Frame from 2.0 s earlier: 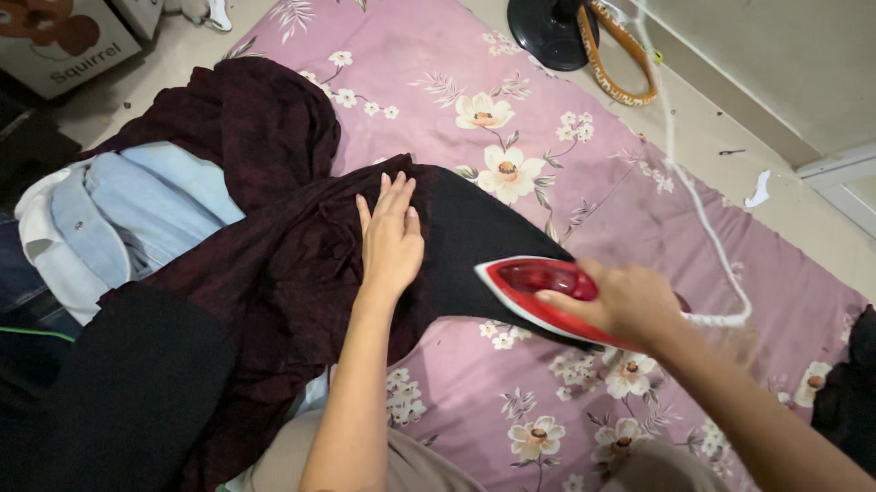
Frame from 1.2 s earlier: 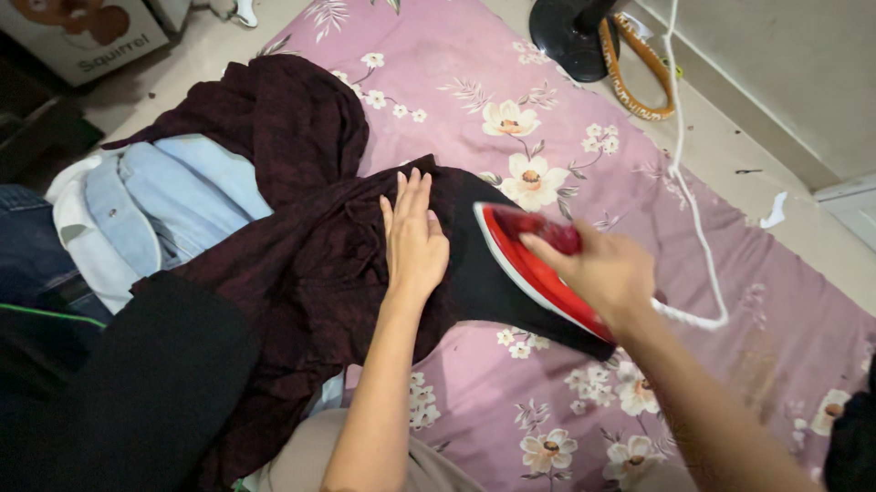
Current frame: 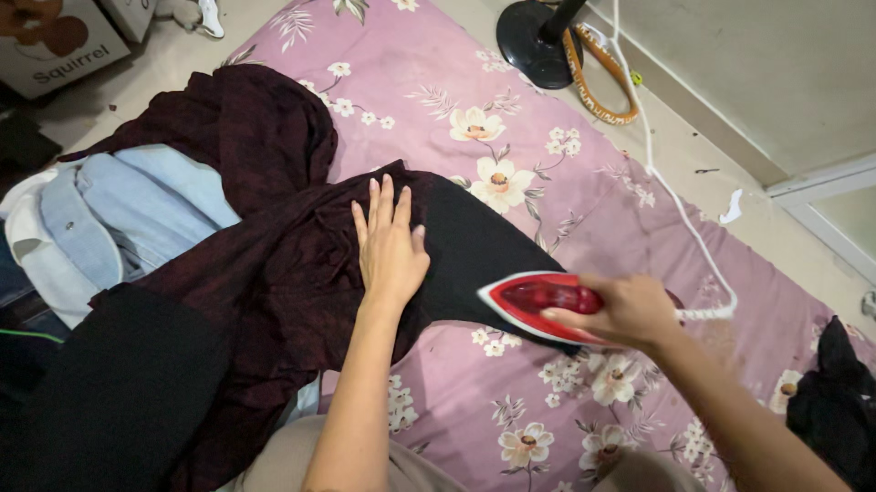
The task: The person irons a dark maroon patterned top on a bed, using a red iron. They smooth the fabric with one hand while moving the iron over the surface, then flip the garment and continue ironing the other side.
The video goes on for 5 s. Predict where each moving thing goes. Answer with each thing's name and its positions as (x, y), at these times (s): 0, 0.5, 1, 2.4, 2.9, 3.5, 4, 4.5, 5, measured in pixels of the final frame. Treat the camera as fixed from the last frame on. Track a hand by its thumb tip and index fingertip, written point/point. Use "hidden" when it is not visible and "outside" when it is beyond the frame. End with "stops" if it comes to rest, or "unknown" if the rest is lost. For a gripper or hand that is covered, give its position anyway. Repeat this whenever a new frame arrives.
red iron: (564, 306) (520, 293) (609, 327) (604, 340) (574, 280) (607, 348) (580, 306) (585, 288) (601, 349)
maroon top with black sleeves: (274, 284) (276, 281) (281, 280) (296, 280) (301, 279) (303, 289) (304, 283) (304, 287) (303, 290)
left hand: (420, 231)/(406, 188) (411, 219)/(405, 185) (468, 252)/(462, 207) (481, 267)/(469, 220) stops
right hand: (548, 321)/(571, 297) (498, 301)/(537, 277) (596, 304)/(633, 309) (588, 325)/(619, 320) (565, 241)/(603, 253) (591, 326)/(621, 328) (571, 275)/(607, 289) (567, 246)/(593, 263) (588, 343)/(624, 335)

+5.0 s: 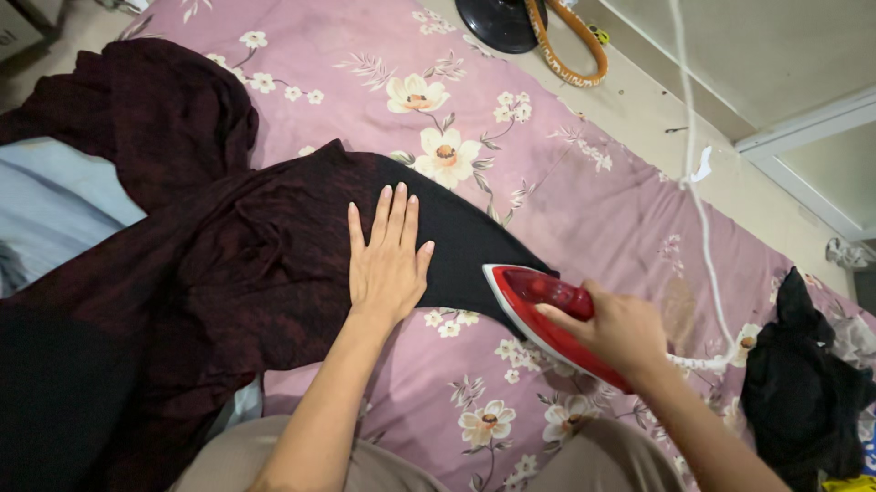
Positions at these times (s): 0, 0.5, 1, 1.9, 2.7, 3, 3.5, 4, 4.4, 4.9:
red iron: (558, 318) (523, 250) (527, 264) (500, 238) (555, 321) (533, 298) (495, 211) (537, 303) (534, 314) (483, 223)
right hand: (544, 313)/(582, 303) (508, 218)/(549, 226) (506, 229)/(540, 241) (486, 207)/(534, 213) (539, 306)/(572, 303) (519, 283)/(564, 287) (480, 178)/(524, 184) (516, 283)/(555, 281) (517, 302)/(563, 296) (469, 191)/(519, 195)

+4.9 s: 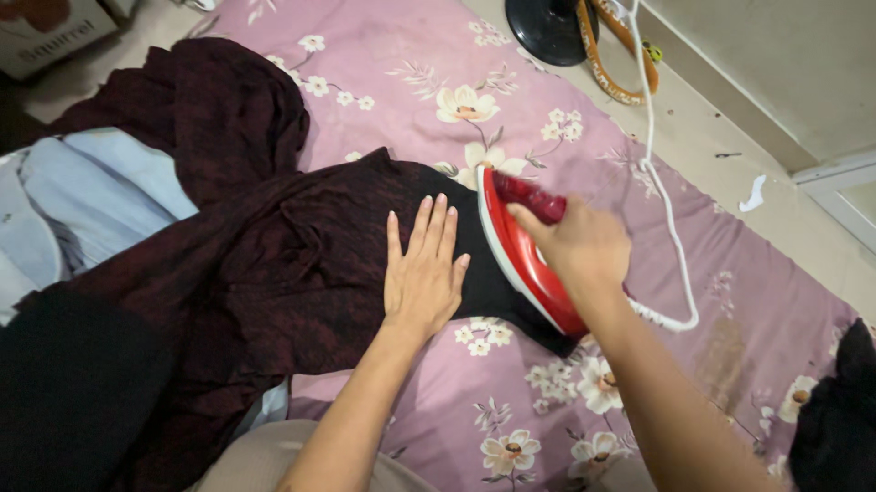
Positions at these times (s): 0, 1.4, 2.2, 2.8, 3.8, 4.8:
red iron: (528, 246) (533, 245) (599, 343) (631, 250) (802, 363) (802, 363)
maroon top with black sleeves: hidden (268, 275) (256, 271) (250, 259) (345, 414) outside
right hand: (513, 209)/(563, 218) (517, 210)/(567, 215) (585, 330)/(630, 333) (615, 227)/(656, 223) (531, 364)/(540, 323) outside

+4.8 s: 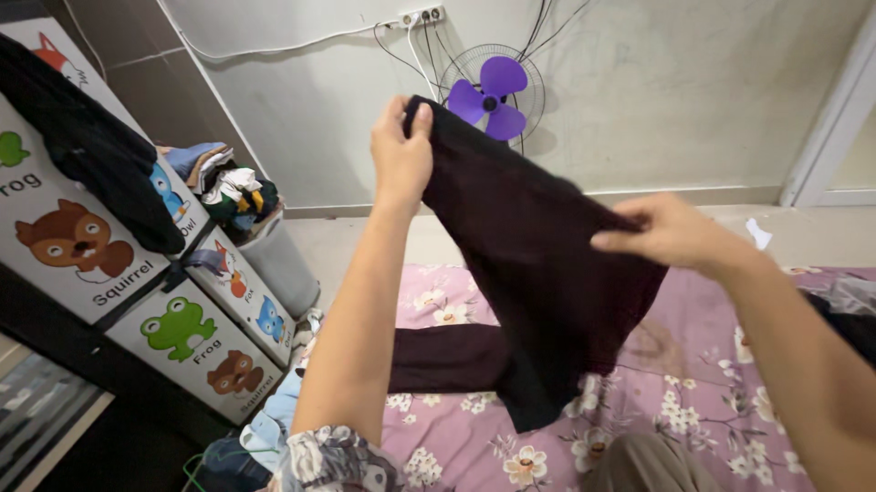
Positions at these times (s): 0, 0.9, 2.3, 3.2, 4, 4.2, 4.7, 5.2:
maroon top with black sleeves: (541, 273) (431, 328) (496, 328) (523, 412) (530, 409) (529, 403) (510, 393) (497, 391)
left hand: (425, 106)/(425, 108) (234, 178)/(235, 181) (233, 239)/(239, 229) (355, 420)/(329, 407) (332, 482)/(327, 452) (346, 456)/(344, 444) (338, 377)/(340, 383) (325, 414)/(336, 400)
right hand: (601, 245)/(597, 237) (609, 355)/(611, 345) (735, 230)/(738, 235) (675, 383)/(679, 373) (781, 371)/(780, 369) (737, 370)/(775, 360) (548, 459)/(545, 443) (580, 365)/(585, 346)

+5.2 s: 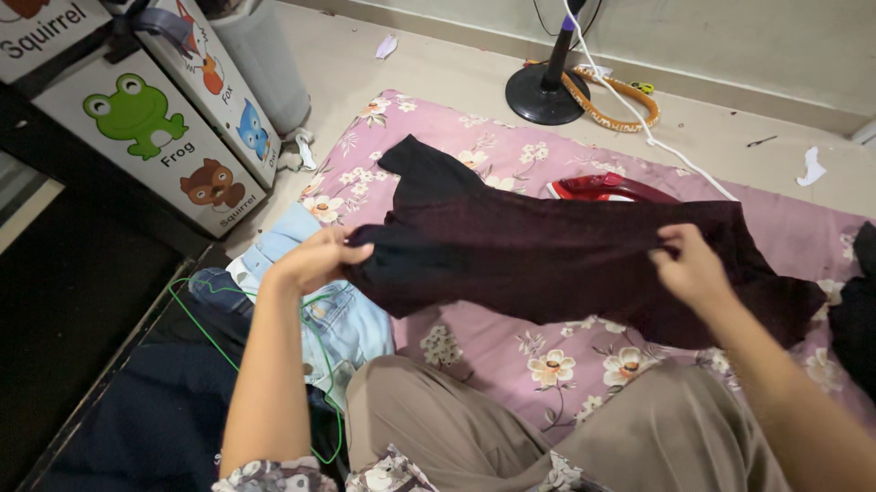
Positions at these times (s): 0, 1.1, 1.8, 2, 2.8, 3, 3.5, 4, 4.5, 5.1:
red iron: (609, 190) (609, 190) (609, 190) (609, 190) (609, 190) (609, 190) (609, 190) (609, 190) (609, 190) (576, 187)
maroon top with black sleeves: (561, 260) (541, 249) (555, 247) (571, 253) (555, 345) (548, 338) (548, 333) (555, 337) (547, 326) (512, 277)
left hand: (369, 250)/(378, 237) (341, 237)/(341, 233) (321, 243)/(317, 242) (318, 251)/(316, 254) (355, 320)/(325, 280) (428, 288)/(416, 258) (447, 278)/(425, 243) (447, 290)/(427, 241) (444, 291)/(423, 241) (380, 232)/(364, 217)
right hand: (653, 249)/(665, 231) (642, 267)/(643, 265) (749, 267)/(743, 245) (840, 258)/(848, 223) (754, 403)/(743, 385) (716, 350)/(744, 345) (743, 307)/(752, 300) (831, 395)/(847, 392) (739, 258)/(747, 245) (583, 187)/(597, 175)

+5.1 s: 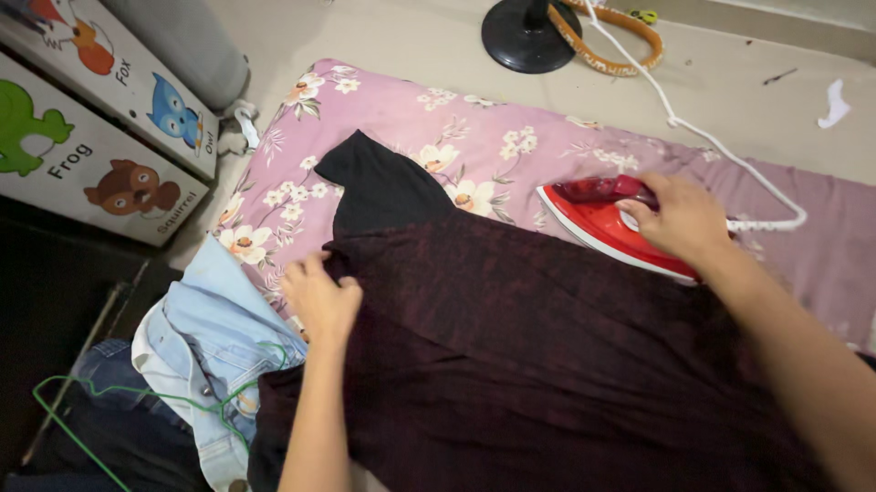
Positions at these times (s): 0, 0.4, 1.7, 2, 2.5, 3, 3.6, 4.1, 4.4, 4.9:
red iron: (619, 223) (583, 204) (395, 254) (370, 264) (345, 294) (404, 272) (311, 281) (349, 336) (348, 345) (284, 326)
maroon top with black sleeves: (527, 355) (502, 335) (458, 331) (460, 331) (438, 336) (429, 337) (421, 338) (424, 353) (412, 365) (416, 361)
left hand: (347, 278)/(325, 259) (320, 264)/(308, 259) (357, 304)/(338, 303) (360, 309)/(345, 311) (314, 269)/(297, 257) (290, 259)/(286, 252) (268, 275)/(259, 263) (301, 307)/(277, 292) (286, 306)/(263, 286) (231, 301)/(217, 290)
right hand: (623, 206)/(641, 185) (595, 190)/(618, 164) (442, 249)/(457, 219) (418, 255)/(433, 226) (406, 298)/(412, 262) (454, 261)/(469, 226) (347, 263)/(374, 237) (400, 326)/(429, 294) (406, 333)/(438, 309) (321, 316)/(357, 281)

